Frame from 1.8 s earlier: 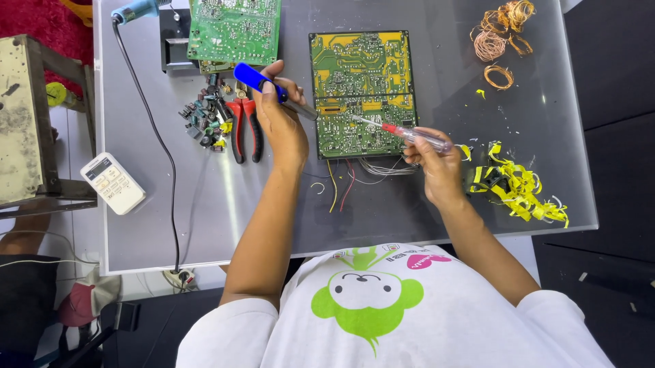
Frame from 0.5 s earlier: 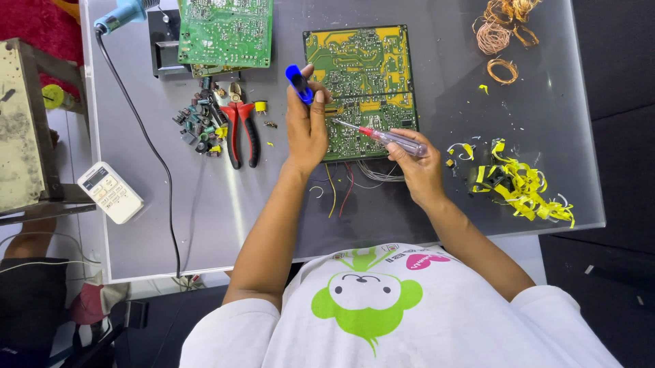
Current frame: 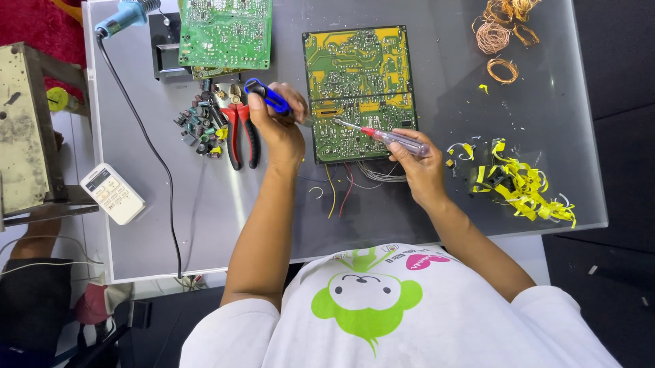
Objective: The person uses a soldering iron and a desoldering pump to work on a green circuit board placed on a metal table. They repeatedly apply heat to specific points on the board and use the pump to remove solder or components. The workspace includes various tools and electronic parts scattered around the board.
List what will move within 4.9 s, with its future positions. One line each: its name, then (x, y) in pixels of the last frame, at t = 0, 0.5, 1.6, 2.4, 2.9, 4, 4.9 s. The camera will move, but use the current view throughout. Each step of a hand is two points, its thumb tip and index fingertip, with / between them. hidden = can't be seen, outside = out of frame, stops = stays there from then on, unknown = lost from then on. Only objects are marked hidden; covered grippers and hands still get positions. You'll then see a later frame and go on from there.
blue and metal desoldering pump: (279, 104) (278, 96) (316, 92) (292, 94) (290, 85) (329, 85) (312, 93)
screwdriver with clear and red handle: (382, 136) (380, 136) (384, 135) (408, 125) (411, 131) (418, 140) (418, 129)
left hand: (255, 95)/(297, 112) (271, 88)/(278, 72) (327, 97)/(319, 72) (275, 78)/(310, 83) (287, 77)/(289, 60) (338, 82)/(329, 61) (295, 79)/(331, 103)
right hand: (393, 146)/(395, 132) (391, 147)/(394, 132) (392, 142)/(396, 129) (420, 133)/(424, 122) (423, 141)/(426, 129) (425, 150)/(432, 138) (429, 136)/(433, 127)

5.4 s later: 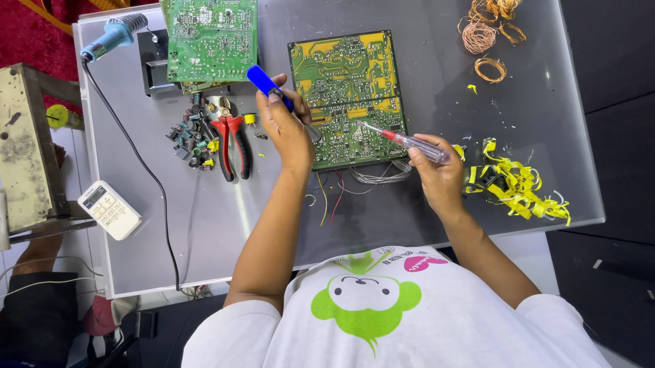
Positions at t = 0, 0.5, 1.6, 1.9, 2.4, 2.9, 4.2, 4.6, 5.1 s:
blue and metal desoldering pump: (285, 103) (312, 95) (321, 98) (304, 97) (307, 98) (329, 92) (287, 104) (298, 100) (326, 94)
left hand: (272, 94)/(281, 79) (314, 88)/(312, 70) (307, 99)/(341, 100) (301, 89)/(325, 92) (304, 90)/(310, 71) (338, 89)/(330, 66) (275, 89)/(287, 74) (295, 89)/(294, 71) (331, 88)/(324, 66)

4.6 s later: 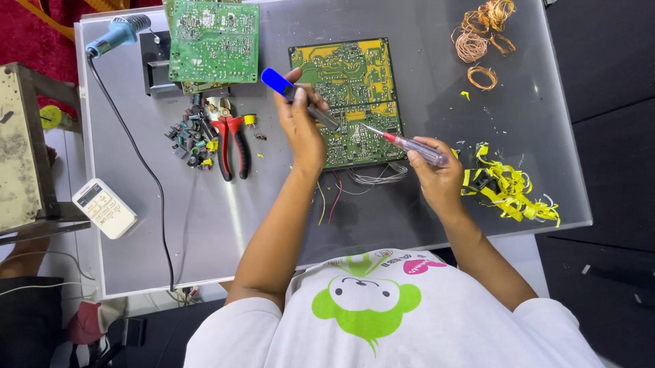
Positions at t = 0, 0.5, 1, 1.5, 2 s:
blue and metal desoldering pump: (300, 100) (327, 95) (342, 92) (315, 96) (281, 104)
left hand: (298, 90)/(297, 72) (332, 90)/(326, 68) (351, 93)/(347, 70) (295, 89)/(329, 85) (267, 86)/(270, 71)
right hand: (411, 153)/(417, 142) (409, 157)/(416, 147) (424, 154)/(430, 142) (426, 150)/(432, 140) (411, 149)/(416, 138)

